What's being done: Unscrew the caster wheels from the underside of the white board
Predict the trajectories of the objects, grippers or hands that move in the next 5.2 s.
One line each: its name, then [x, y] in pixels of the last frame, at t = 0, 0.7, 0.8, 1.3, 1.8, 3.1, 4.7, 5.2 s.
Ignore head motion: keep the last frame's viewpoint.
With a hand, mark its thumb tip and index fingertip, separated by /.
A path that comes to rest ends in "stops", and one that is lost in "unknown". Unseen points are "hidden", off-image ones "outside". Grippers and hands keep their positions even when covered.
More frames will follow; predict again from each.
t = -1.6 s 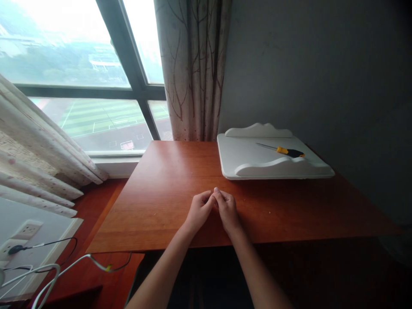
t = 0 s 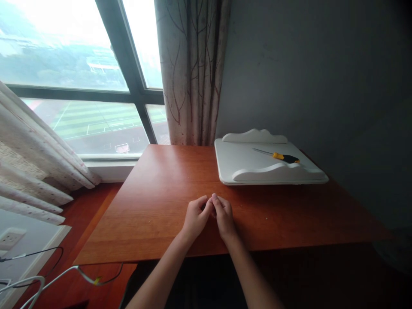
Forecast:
white board with caster wheels: [267, 161] [267, 161] [267, 161] [266, 161] [263, 161] [216, 181] [219, 148] [216, 175]
yellow and black screwdriver: [279, 156] [279, 156] [279, 156] [279, 156] [279, 156] [233, 182] [301, 158] [300, 156]
left hand: [214, 199]/[210, 212] [218, 203]/[213, 214] [218, 203]/[215, 212] [220, 170]/[215, 169] [218, 163]/[215, 160] [164, 183]/[164, 177] [156, 158]/[151, 156] [147, 171]/[143, 171]
right hand: [214, 195]/[215, 211] [272, 176]/[268, 173] [277, 169]/[272, 167] [271, 163]/[267, 165] [266, 166]/[263, 168] [236, 183]/[234, 176] [280, 157]/[285, 158] [283, 164]/[278, 159]

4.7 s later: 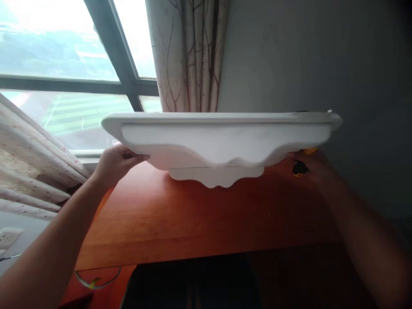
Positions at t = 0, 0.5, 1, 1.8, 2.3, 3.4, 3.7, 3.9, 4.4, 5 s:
white board with caster wheels: [220, 144] [218, 173] [210, 177] [207, 178] [204, 178] stops
yellow and black screwdriver: [308, 154] [308, 152] [298, 162] [286, 173] [338, 176] [319, 186] [315, 182] [315, 182] [315, 182] [304, 181]
left hand: [151, 156]/[146, 154] [142, 170]/[138, 169] [139, 171]/[143, 165] [141, 177]/[140, 167] [145, 229]/[149, 222] [220, 234]/[231, 223] stops
right hand: [285, 153]/[290, 153] [289, 160]/[283, 155] unknown

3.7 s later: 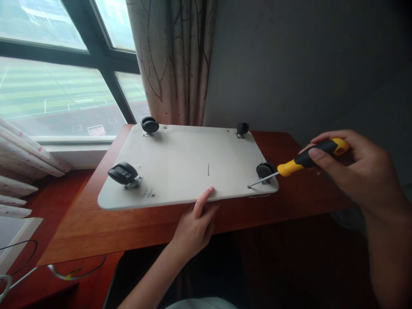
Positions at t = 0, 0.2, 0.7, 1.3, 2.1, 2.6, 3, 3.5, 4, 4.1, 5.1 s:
yellow and black screwdriver: [296, 165] [296, 165] [296, 165] [287, 164] [285, 162] [287, 166] [286, 163] [286, 164] [285, 161] [285, 161] [281, 161]
left hand: [209, 218]/[219, 208] [209, 218]/[219, 208] [208, 219]/[219, 209] [208, 218]/[218, 208] [209, 214]/[218, 200] [208, 213]/[218, 200] [209, 212]/[217, 198] [209, 213]/[217, 201] stops
right hand: [307, 152]/[311, 142] [308, 152]/[312, 143] [307, 151]/[312, 143] [294, 146]/[307, 149] [298, 151]/[288, 136] [301, 153]/[285, 136] [292, 145]/[286, 135] [294, 147]/[286, 138] [289, 142]/[296, 137] [291, 143]/[293, 134] [288, 155]/[287, 123]

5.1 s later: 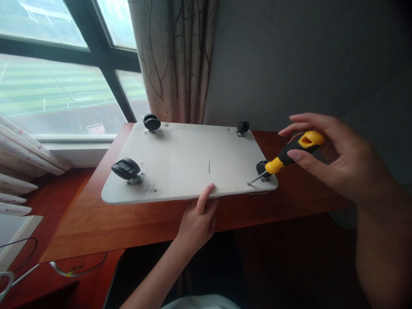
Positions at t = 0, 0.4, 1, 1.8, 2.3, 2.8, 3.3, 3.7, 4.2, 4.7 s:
yellow and black screwdriver: [283, 160] [280, 159] [283, 165] [280, 156] [282, 157] [286, 160] [291, 161] [293, 161] stops
right hand: [290, 153]/[289, 122] [292, 147]/[289, 133] [306, 147]/[313, 136] [313, 137]/[302, 121] [305, 139]/[298, 114] [299, 144]/[296, 133] [304, 151]/[300, 137] [308, 153]/[297, 134] [307, 148]/[302, 140] [308, 146]/[307, 142]

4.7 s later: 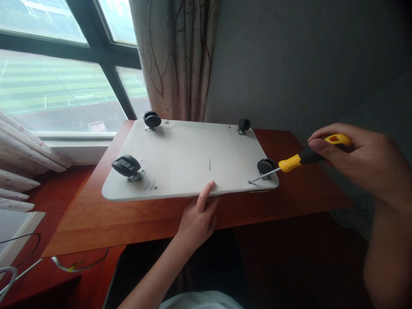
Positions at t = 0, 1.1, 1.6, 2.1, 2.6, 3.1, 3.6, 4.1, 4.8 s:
yellow and black screwdriver: [298, 160] [283, 163] [287, 163] [292, 162] [305, 176] [301, 168] [292, 158] [292, 159] [293, 161]
left hand: [211, 209]/[219, 198] [211, 208]/[218, 197] [210, 209]/[218, 197] [218, 212]/[226, 201] [243, 180]/[246, 179] [240, 179]/[249, 180] [244, 176]/[251, 182] stops
right hand: [310, 144]/[310, 140] [276, 157]/[283, 151] [286, 165]/[288, 153] [292, 153]/[298, 146] [326, 183]/[310, 173] [317, 174]/[308, 158] [304, 160]/[294, 145] [301, 159]/[295, 140] [308, 158]/[299, 143]

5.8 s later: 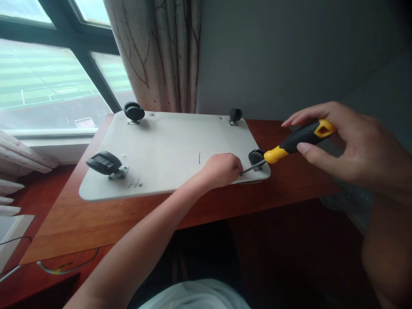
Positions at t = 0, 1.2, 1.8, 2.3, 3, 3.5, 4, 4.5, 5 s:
yellow and black screwdriver: [285, 149] [285, 148] [284, 143] [304, 136] [296, 149] [296, 150] [301, 153] [299, 157] [298, 159]
left hand: [236, 168]/[240, 174] [235, 169]/[240, 174] [233, 170]/[240, 175] [243, 170]/[238, 171] [242, 169]/[236, 174] [238, 173]/[242, 175] [245, 172]/[241, 171] [246, 171]/[239, 170] [253, 161]/[236, 167]
right hand: [292, 147]/[289, 127] [299, 140]/[293, 123] [293, 140]/[293, 115] [320, 119]/[325, 103] [310, 137]/[312, 130] [311, 136]/[314, 132] [318, 137]/[321, 137] [314, 143]/[318, 142] [314, 146]/[317, 145]

